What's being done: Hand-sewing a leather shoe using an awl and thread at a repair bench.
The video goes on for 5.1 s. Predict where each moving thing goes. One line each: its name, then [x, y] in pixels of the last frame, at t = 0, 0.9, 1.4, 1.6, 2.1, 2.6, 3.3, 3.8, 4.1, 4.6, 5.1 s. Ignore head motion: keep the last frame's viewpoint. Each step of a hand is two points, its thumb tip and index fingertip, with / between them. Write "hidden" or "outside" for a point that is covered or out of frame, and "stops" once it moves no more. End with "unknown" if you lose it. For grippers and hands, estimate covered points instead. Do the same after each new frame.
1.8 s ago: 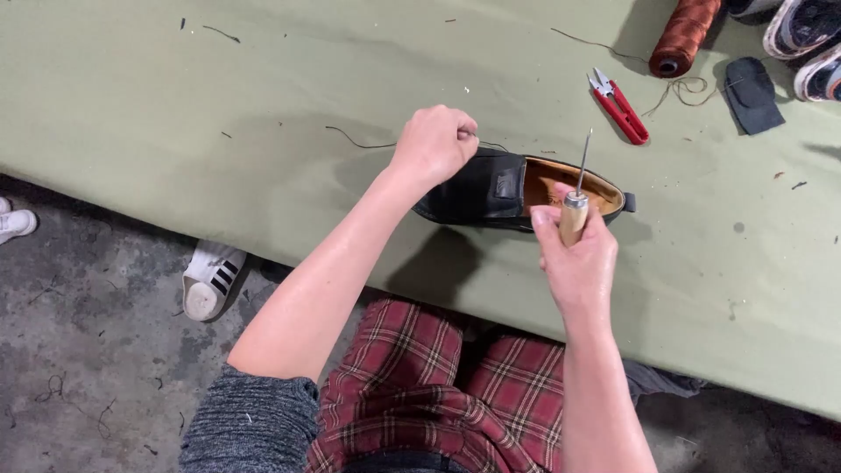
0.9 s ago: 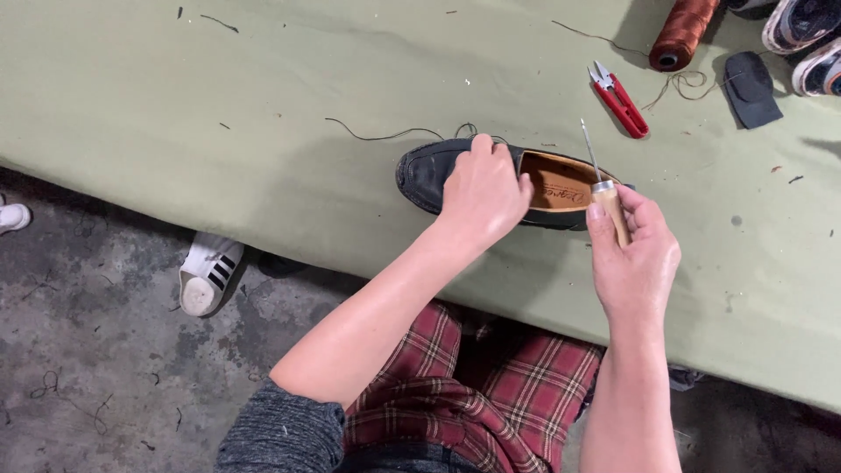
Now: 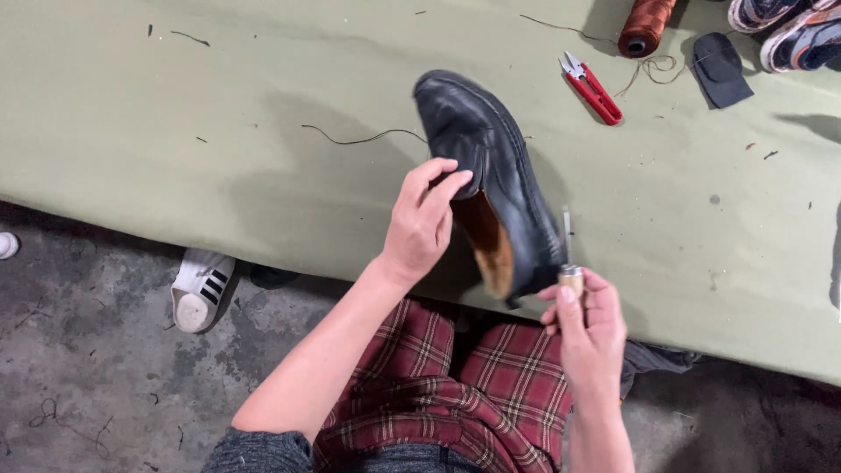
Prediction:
black leather loafer: [491, 181] [495, 182] [486, 172] [484, 172] [495, 193] [484, 183] [489, 180] [489, 186] [489, 186] [488, 173] [503, 115]
wooden-handled awl: [570, 273] [567, 251] [552, 251] [551, 259] [539, 281] [534, 279] [534, 275] [526, 275] [525, 275] [543, 267] [568, 268]
left hand: [437, 189]/[464, 173] [478, 145]/[508, 155] [481, 216]/[483, 215] [483, 208]/[489, 208] [482, 230]/[466, 235] [462, 206]/[463, 219] [461, 184]/[486, 165] [473, 196]/[489, 180] [471, 194]/[487, 180] [471, 180]/[485, 157] [491, 128]/[486, 116]
right hand: [564, 292]/[562, 275] [570, 263]/[568, 247] [555, 259]/[554, 243] [554, 267]/[553, 252] [544, 289]/[541, 270] [540, 289]/[537, 267] [533, 287]/[535, 261] [529, 286]/[530, 262] [529, 285]/[528, 262] [548, 278]/[542, 256] [569, 280]/[562, 257]

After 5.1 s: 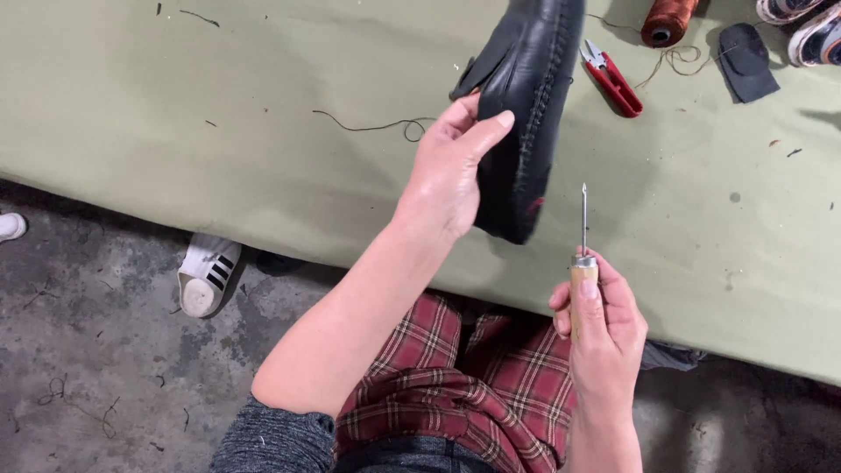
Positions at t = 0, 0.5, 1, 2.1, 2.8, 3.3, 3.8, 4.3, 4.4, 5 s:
black leather loafer: [526, 105] [504, 164] [505, 175] [537, 159] [533, 174] [529, 178] [523, 178] [520, 175] [519, 174] [514, 191]
wooden-handled awl: [583, 265] [590, 269] [596, 270] [577, 272] [567, 277] [561, 279] [557, 277] [554, 275] [552, 276] [587, 203]
left hand: [511, 119]/[506, 106] [511, 159]/[511, 150] [514, 175]/[514, 168] [536, 205]/[545, 208] [518, 216]/[493, 216] [509, 213]/[479, 191] [501, 209]/[476, 185] [495, 207]/[478, 186] [493, 207]/[477, 195] [517, 222]/[517, 228]
right hand: [584, 278]/[576, 254] [585, 284]/[579, 257] [589, 285]/[587, 256] [572, 290]/[581, 259] [562, 296]/[573, 260] [556, 296]/[565, 262] [554, 295]/[562, 262] [550, 291]/[561, 261] [549, 292]/[559, 260] [537, 214]/[588, 209]

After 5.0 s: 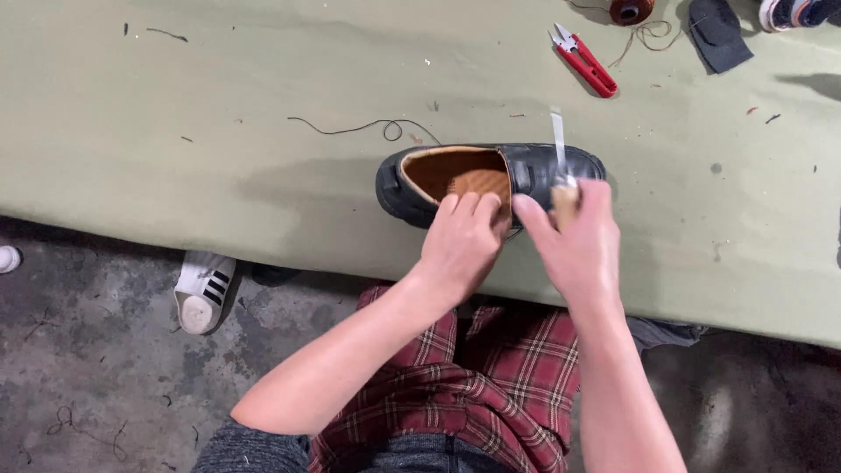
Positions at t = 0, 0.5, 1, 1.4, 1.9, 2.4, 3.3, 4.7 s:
black leather loafer: [491, 181] [502, 172] [551, 157] [562, 155] [546, 158] [551, 158] [550, 150] [515, 153]
wooden-handled awl: [564, 187] [596, 153] [701, 213] [658, 219] [624, 195] [613, 184] [626, 179] [554, 86]
left hand: [498, 212]/[499, 218] [512, 231]/[518, 220] [532, 224]/[530, 224] [498, 214]/[514, 198] [516, 171]/[524, 175] [522, 156]/[506, 169] [540, 164]/[523, 186] [527, 168]/[519, 159]
right hand: [515, 202]/[566, 192] [573, 183]/[599, 168] [623, 211]/[659, 215] [598, 208]/[639, 217] [580, 199]/[619, 199] [581, 196]/[614, 192] [585, 193]/[617, 190] [546, 140]/[561, 119]

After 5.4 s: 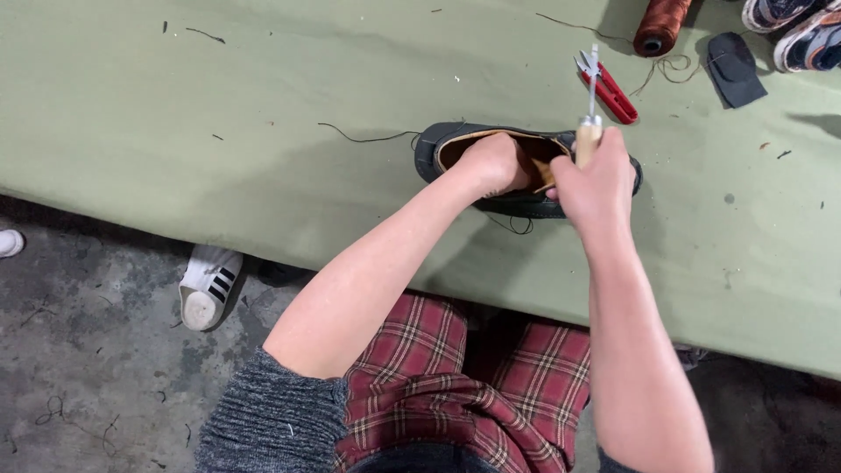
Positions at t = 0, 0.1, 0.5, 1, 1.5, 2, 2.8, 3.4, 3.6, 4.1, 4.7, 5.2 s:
wooden-handled awl: [590, 126] [604, 142] [594, 175] [591, 171] [594, 155] [588, 124] [617, 132] [555, 271] [548, 270] [558, 276] [552, 274] [547, 270]
left hand: [532, 175]/[528, 176] [526, 175]/[521, 183] [530, 198]/[515, 197] [529, 193]/[515, 193] [525, 180]/[528, 176] [515, 155]/[529, 165] [508, 159]/[516, 167] [500, 194]/[507, 168] [501, 204]/[506, 174] [515, 200]/[519, 164] [510, 208]/[510, 184] [509, 212]/[511, 183]
right hand: [567, 169]/[577, 154] [575, 180]/[588, 162] [566, 196]/[585, 189] [562, 196]/[582, 188] [563, 187]/[581, 174] [562, 164]/[576, 151] [582, 144]/[597, 156] [554, 279]/[546, 272] [548, 280]/[542, 268] [553, 289]/[559, 268] [550, 290]/[562, 252] [546, 284]/[549, 250]

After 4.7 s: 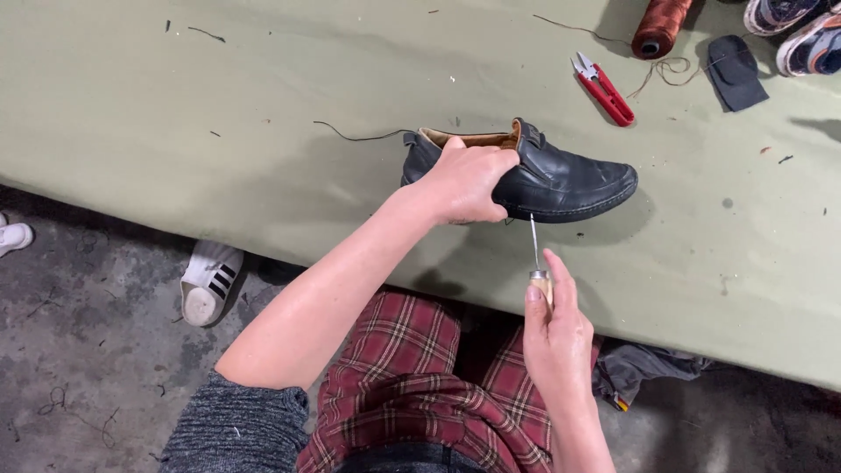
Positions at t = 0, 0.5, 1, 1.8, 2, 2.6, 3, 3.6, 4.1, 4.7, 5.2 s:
wooden-handled awl: [539, 276] [533, 272] [531, 275] [536, 276] [542, 276] [541, 266] [539, 265] [537, 267] [536, 246] [541, 275] [535, 272]
left hand: [498, 209]/[499, 186] [498, 214]/[500, 185] [500, 217]/[503, 181] [501, 216]/[497, 190] [504, 189]/[495, 184] [503, 175]/[508, 168] [506, 183]/[504, 175] [512, 190]/[482, 189] [513, 203]/[499, 199] [515, 197]/[506, 191] [520, 194]/[478, 182]
right hand: [535, 293]/[549, 254] [530, 286]/[536, 252] [530, 289]/[535, 255] [536, 287]/[536, 255] [542, 288]/[540, 255] [542, 280]/[539, 248] [540, 278]/[536, 247] [537, 288]/[540, 251] [545, 290]/[539, 257] [549, 284]/[534, 254] [545, 278]/[527, 256]

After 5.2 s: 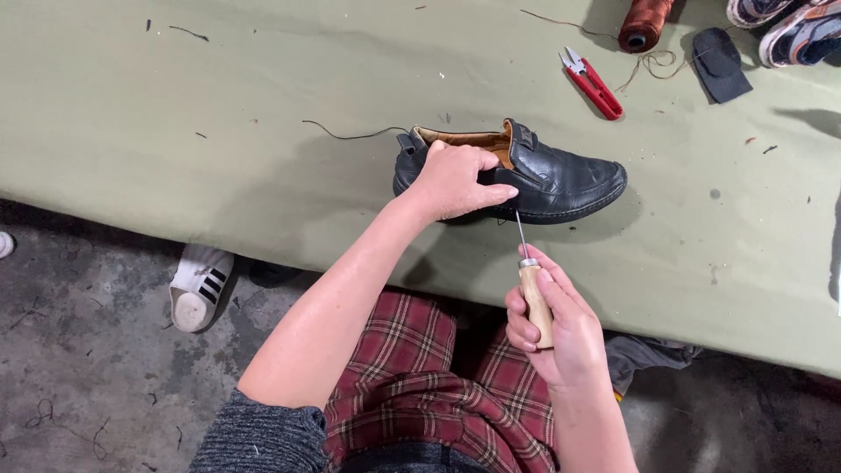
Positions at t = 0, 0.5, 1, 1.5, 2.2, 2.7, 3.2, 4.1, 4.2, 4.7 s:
wooden-handled awl: [530, 267] [532, 267] [555, 256] [554, 249] [551, 245] [537, 229] [530, 242] [514, 234] [516, 233] [532, 241]
left hand: [513, 189]/[471, 179] [514, 185]/[471, 176] [511, 181]/[498, 185] [511, 180]/[499, 183] [510, 179]/[496, 183] [510, 179]/[495, 183] [509, 198]/[489, 204] [506, 212]/[489, 210] stops
right hand: [540, 272]/[522, 250] [531, 277]/[530, 251] [552, 274]/[564, 255] [555, 267]/[564, 247] [556, 267]/[565, 247] [553, 268]/[561, 241] [550, 280]/[549, 256] [530, 266]/[533, 250] [533, 267]/[534, 247] [538, 247]/[545, 241]

